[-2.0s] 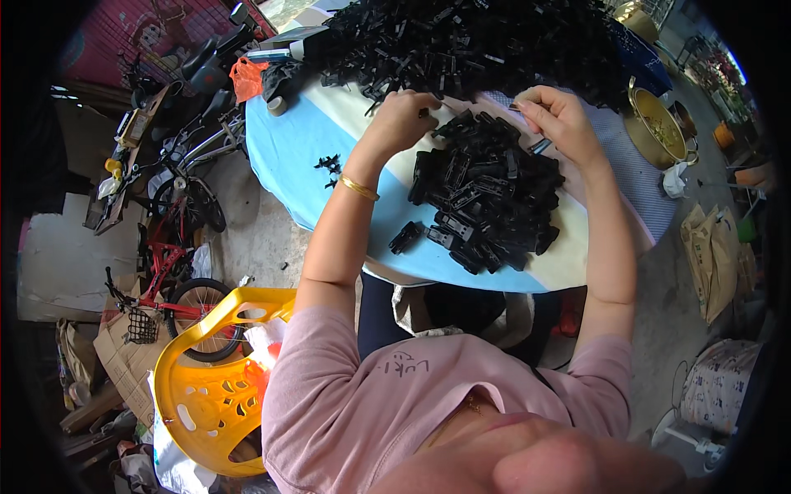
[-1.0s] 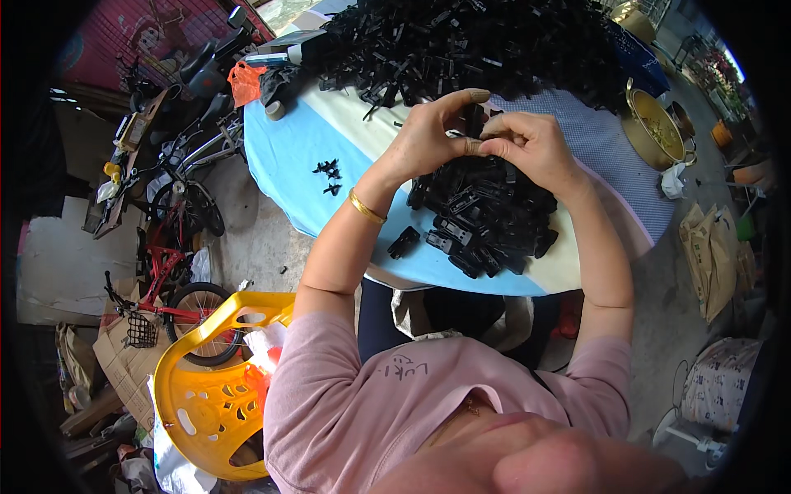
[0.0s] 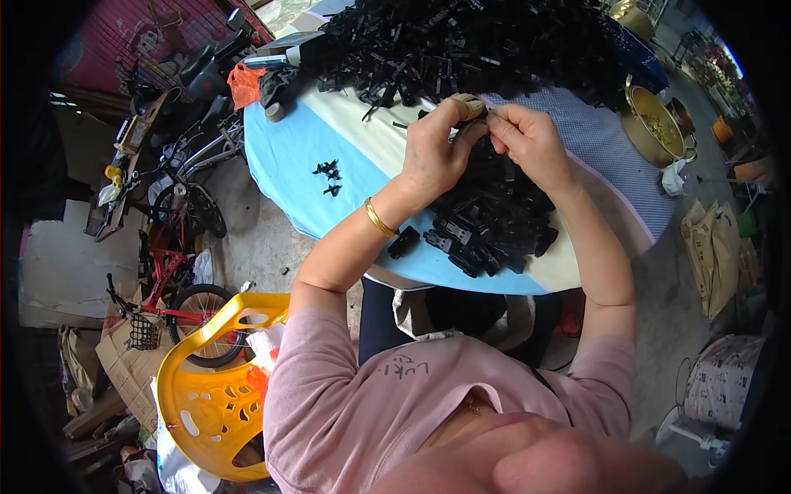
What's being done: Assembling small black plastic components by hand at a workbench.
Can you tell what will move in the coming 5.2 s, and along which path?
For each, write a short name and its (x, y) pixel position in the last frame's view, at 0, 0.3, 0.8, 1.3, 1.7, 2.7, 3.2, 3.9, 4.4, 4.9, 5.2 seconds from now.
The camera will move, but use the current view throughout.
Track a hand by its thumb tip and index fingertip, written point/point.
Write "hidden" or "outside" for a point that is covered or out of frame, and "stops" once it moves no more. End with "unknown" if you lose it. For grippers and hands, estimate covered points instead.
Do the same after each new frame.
small blue-handled trimming knife: (494, 117) (528, 127) (509, 116) (496, 117) (542, 109) (518, 126) (494, 118) (508, 118) (516, 127) (496, 119) (495, 119)
small black plastic part: (476, 115) (449, 91) (482, 119) (474, 119) (490, 133) hidden hidden hidden hidden hidden hidden
small black plastic part: hidden hidden hidden hidden hidden (465, 98) (473, 111) (472, 133) (490, 138) (479, 120) (476, 121)
left hand: (478, 125)/(474, 105) (444, 84)/(452, 74) (498, 140)/(495, 99) (488, 132)/(481, 107) (499, 149)/(495, 108) (473, 116)/(470, 77) (482, 125)/(478, 96) (489, 148)/(484, 84) (486, 147)/(486, 136) (485, 126)/(479, 102) (482, 131)/(477, 115)
right hand: (490, 117)/(486, 128) (504, 118)/(505, 101) (493, 120)/(496, 112) (492, 122)/(487, 129) (526, 117)/(528, 107) (506, 107)/(499, 107) (492, 122)/(484, 124) (497, 126)/(497, 112) (499, 140)/(492, 124) (498, 119)/(496, 123) (495, 124)/(495, 133)

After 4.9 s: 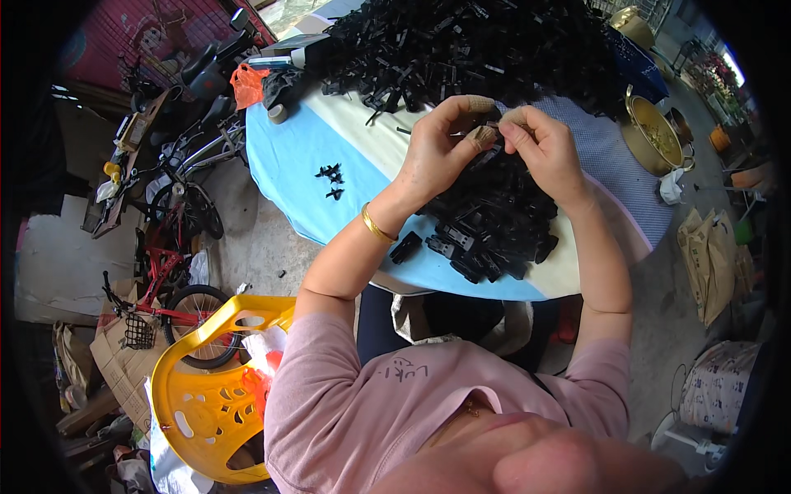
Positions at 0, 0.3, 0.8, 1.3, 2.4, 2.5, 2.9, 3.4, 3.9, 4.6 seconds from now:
small blue-handled trimming knife: (502, 127) (500, 127) (543, 150) (499, 145) (500, 128) (501, 128) (502, 128) (518, 124) (502, 127) (553, 160)
small black plastic part: hidden hidden hidden (470, 115) (485, 122) (486, 123) (485, 125) (491, 133) (481, 120) (504, 142)
left hand: (491, 133)/(485, 110) (488, 138)/(483, 122) (439, 117)/(436, 99) (475, 121)/(468, 91) (490, 133)/(481, 114) (489, 135)/(482, 115) (487, 132)/(485, 109) (490, 128)/(496, 105) (497, 137)/(493, 108) (491, 153)/(496, 122)
right hand: (504, 126)/(502, 131) (500, 131)/(500, 140) (528, 119)/(524, 122) (480, 158)/(487, 138) (500, 127)/(496, 132) (502, 129)/(498, 134) (497, 130)/(499, 140) (502, 131)/(506, 121) (503, 124)/(495, 131) (528, 122)/(521, 128)

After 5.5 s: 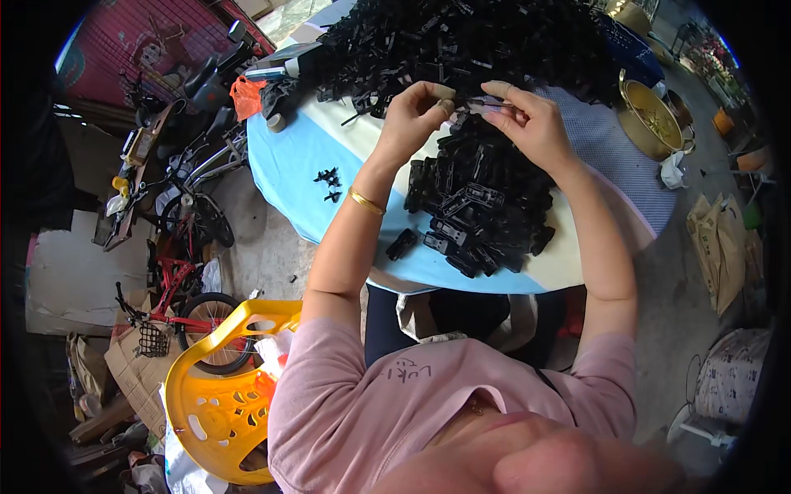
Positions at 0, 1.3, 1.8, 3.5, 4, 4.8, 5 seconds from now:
small blue-handled trimming knife: (504, 109) (508, 114) (485, 119) (509, 142) (487, 119) (507, 107) (496, 123)
small black plastic part: (460, 101) (477, 117) (472, 116) (469, 114) (465, 124) hidden hidden
left hand: (448, 103)/(446, 93) (478, 131)/(479, 94) (469, 126)/(464, 98) (483, 129)/(477, 96) (475, 131)/(470, 111) (462, 116)/(464, 95) (467, 126)/(471, 99)
right hand: (489, 116)/(489, 97) (491, 122)/(493, 114) (485, 115)/(481, 120) (492, 114)/(485, 119) (482, 120)/(474, 124) (491, 116)/(490, 99) (484, 130)/(482, 117)

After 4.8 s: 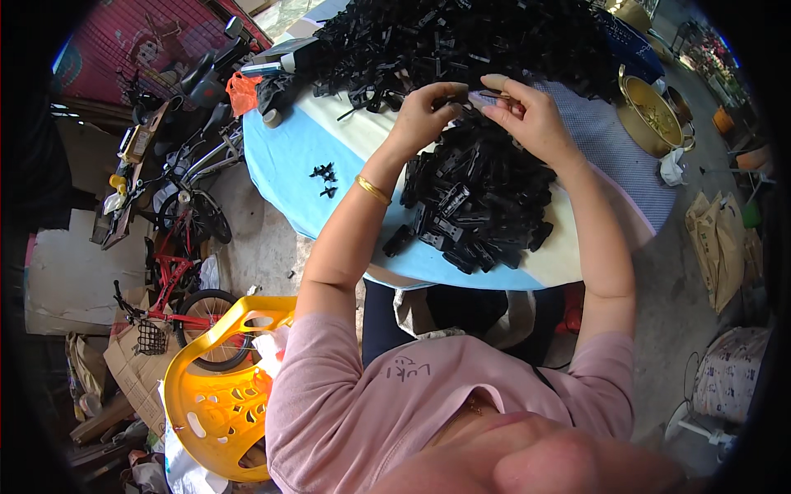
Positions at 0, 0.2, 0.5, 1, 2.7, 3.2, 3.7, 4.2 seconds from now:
small blue-handled trimming knife: (504, 100) (492, 117) (504, 105) (489, 110) (497, 111) (487, 113) (482, 114) (531, 127)
small black plastic part: (455, 100) (457, 110) (473, 96) (469, 102) (469, 110) (469, 109) (461, 120) hidden
left hand: (459, 109)/(460, 89) (463, 119)/(467, 92) (481, 125)/(472, 77) (477, 117)/(461, 86) (483, 126)/(478, 97) (486, 124)/(477, 94) (472, 127)/(466, 109) (416, 88)/(409, 71)
right hand: (488, 109)/(486, 92) (481, 124)/(479, 110) (483, 110)/(489, 112) (485, 107)/(479, 111) (485, 110)/(488, 106) (484, 112)/(474, 113) (478, 116)/(469, 121) (521, 85)/(509, 89)

